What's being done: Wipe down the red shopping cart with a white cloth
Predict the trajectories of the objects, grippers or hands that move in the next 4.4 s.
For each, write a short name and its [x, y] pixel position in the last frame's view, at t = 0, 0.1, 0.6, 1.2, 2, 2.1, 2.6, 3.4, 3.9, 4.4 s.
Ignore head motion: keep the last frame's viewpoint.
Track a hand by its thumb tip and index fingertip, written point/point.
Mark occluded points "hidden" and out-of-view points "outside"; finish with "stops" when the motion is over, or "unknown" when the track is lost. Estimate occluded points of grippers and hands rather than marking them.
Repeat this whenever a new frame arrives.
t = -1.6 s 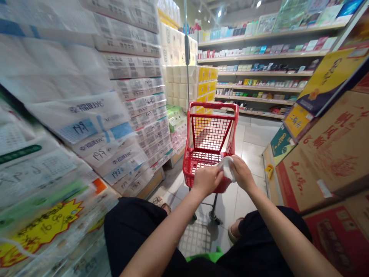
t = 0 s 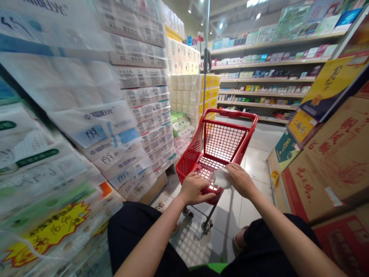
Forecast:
red shopping cart: [213, 158] [214, 157] [215, 159] [219, 158] [222, 157] [221, 158] [222, 158] [225, 158] stops
white cloth: [221, 178] [225, 169] [204, 184] [227, 163] [213, 164] [213, 164] [230, 157] [207, 174] [205, 174] [199, 178]
left hand: [215, 196]/[205, 191] [215, 195]/[204, 192] [198, 176]/[198, 183] [197, 175]/[194, 180] [202, 170]/[198, 172] [199, 170]/[195, 171] [198, 170]/[194, 173] [202, 171]/[201, 167] [204, 172]/[205, 168] [197, 176]/[199, 173]
right hand: [225, 175]/[222, 172] [229, 166]/[227, 164] [208, 181]/[208, 180] [229, 159]/[229, 161] [216, 161]/[217, 161] [218, 160]/[218, 160] [233, 156]/[232, 155] [223, 157]/[221, 157] [216, 160]/[216, 165] [220, 157]/[220, 163]

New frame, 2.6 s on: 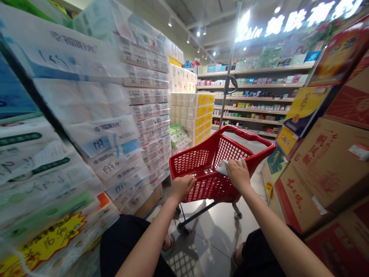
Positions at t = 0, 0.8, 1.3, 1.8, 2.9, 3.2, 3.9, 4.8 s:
white cloth: [224, 167] [203, 183] [202, 183] [196, 187] [192, 192] [199, 188] [195, 192] [209, 188]
left hand: [196, 180]/[191, 183] [199, 181]/[199, 177] [201, 181]/[202, 178] [194, 185]/[196, 182] [187, 192]/[191, 188] [198, 185]/[196, 185] [191, 191]/[195, 186] [206, 183]/[201, 182]
right hand: [226, 166]/[226, 166] [218, 167]/[216, 168] [212, 170]/[211, 175] [215, 168]/[215, 173] [214, 169]/[215, 175] [212, 170]/[213, 174] [215, 169]/[215, 174] [219, 166]/[217, 171]

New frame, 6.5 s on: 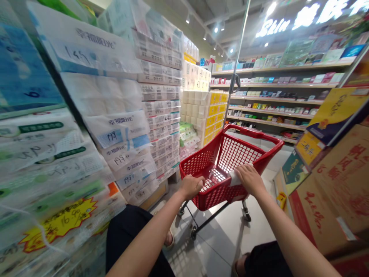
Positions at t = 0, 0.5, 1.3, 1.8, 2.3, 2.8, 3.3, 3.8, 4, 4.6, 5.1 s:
red shopping cart: [225, 168] [224, 170] [224, 169] [222, 171] [220, 173] [224, 172] [229, 173] [236, 175] [238, 176] [237, 177] [235, 175]
white cloth: [235, 177] [203, 197] [240, 175] [225, 177] [231, 178] [225, 178] [214, 183] [222, 181] [218, 182] [208, 187] [197, 192]
left hand: [201, 181]/[203, 185] [199, 182]/[201, 185] [198, 182]/[196, 189] [214, 182]/[207, 183] [199, 178]/[193, 181] [209, 178]/[204, 180] [207, 173]/[204, 167] [216, 174]/[213, 168] [217, 175]/[214, 168] [229, 183]/[228, 180] [197, 185]/[198, 184]
right hand: [235, 174]/[234, 174] [204, 191]/[205, 189] [241, 172]/[240, 170] [225, 172]/[228, 172] [232, 172]/[235, 173] [226, 174]/[226, 172] [218, 182]/[215, 172] [214, 187]/[214, 174] [216, 189]/[208, 175] [235, 175]/[235, 180] [233, 174]/[234, 179]

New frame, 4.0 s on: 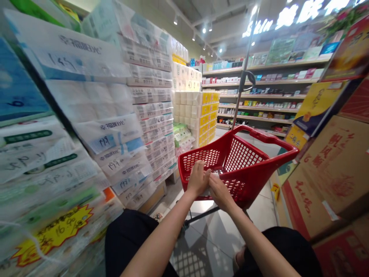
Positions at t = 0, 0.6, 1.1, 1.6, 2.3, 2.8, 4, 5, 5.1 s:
red shopping cart: [230, 170] [229, 171] [228, 170] [223, 166] [231, 167] [229, 166] [214, 171] stops
white cloth: [212, 177] [203, 183] [193, 189] [198, 190] [221, 199] [207, 190] [196, 170] [225, 212] [223, 212]
left hand: [210, 170]/[208, 164] [223, 177]/[222, 175] [193, 182]/[194, 181] [196, 186]/[198, 185] [227, 199]/[228, 194] [209, 186]/[210, 184] [197, 164]/[200, 163] [227, 213]/[225, 205] [224, 212]/[225, 203]
right hand: [210, 184]/[202, 172] [227, 169]/[228, 174] [226, 169]/[228, 173] [228, 164]/[227, 165] [228, 171]/[229, 165] [233, 173]/[233, 163] [224, 186]/[231, 196] [233, 188]/[239, 196] [234, 189]/[240, 197]

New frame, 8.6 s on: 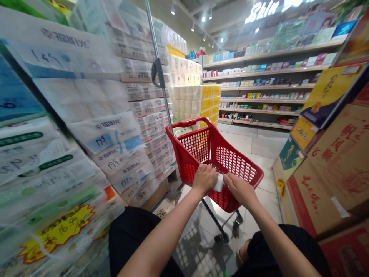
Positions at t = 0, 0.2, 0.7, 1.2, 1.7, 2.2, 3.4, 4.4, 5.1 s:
white cloth: [218, 182] [226, 179] [197, 168] [205, 173] [218, 183] [180, 162] [217, 185] [252, 187] [231, 192]
left hand: [218, 174]/[215, 174] [227, 178]/[222, 176] [197, 166]/[197, 160] [207, 170]/[204, 166] [214, 181]/[217, 172] [180, 159]/[182, 153] [209, 172]/[206, 171] [211, 174]/[208, 176] [214, 174]/[210, 174]
right hand: [226, 177]/[227, 184] [226, 177]/[228, 178] [237, 176]/[239, 181] [231, 175]/[233, 182] [230, 178]/[232, 184] [227, 178]/[230, 186] [215, 176]/[217, 173] [257, 184]/[252, 181] [231, 188]/[234, 186]

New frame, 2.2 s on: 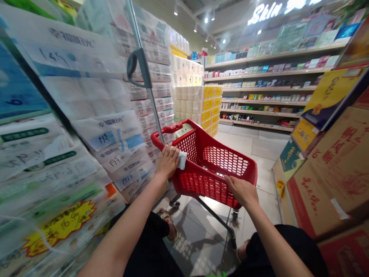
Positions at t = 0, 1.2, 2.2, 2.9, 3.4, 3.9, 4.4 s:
red shopping cart: [205, 166] [206, 163] [207, 167] [210, 167] [212, 166] stops
white cloth: [181, 160] [217, 184] [252, 186] [230, 191] [217, 183] [242, 196] [217, 185]
left hand: [181, 158]/[183, 151] [209, 171]/[206, 170] [211, 173]/[208, 174] [214, 173]/[210, 173] [215, 172]/[213, 165] [221, 176]/[218, 168] [220, 173]/[217, 168]
right hand: [226, 177]/[229, 185] [215, 175]/[217, 172] [257, 184]/[252, 180] [231, 187]/[233, 185] [219, 178]/[221, 180] [243, 192]/[248, 194] [219, 175]/[216, 173]

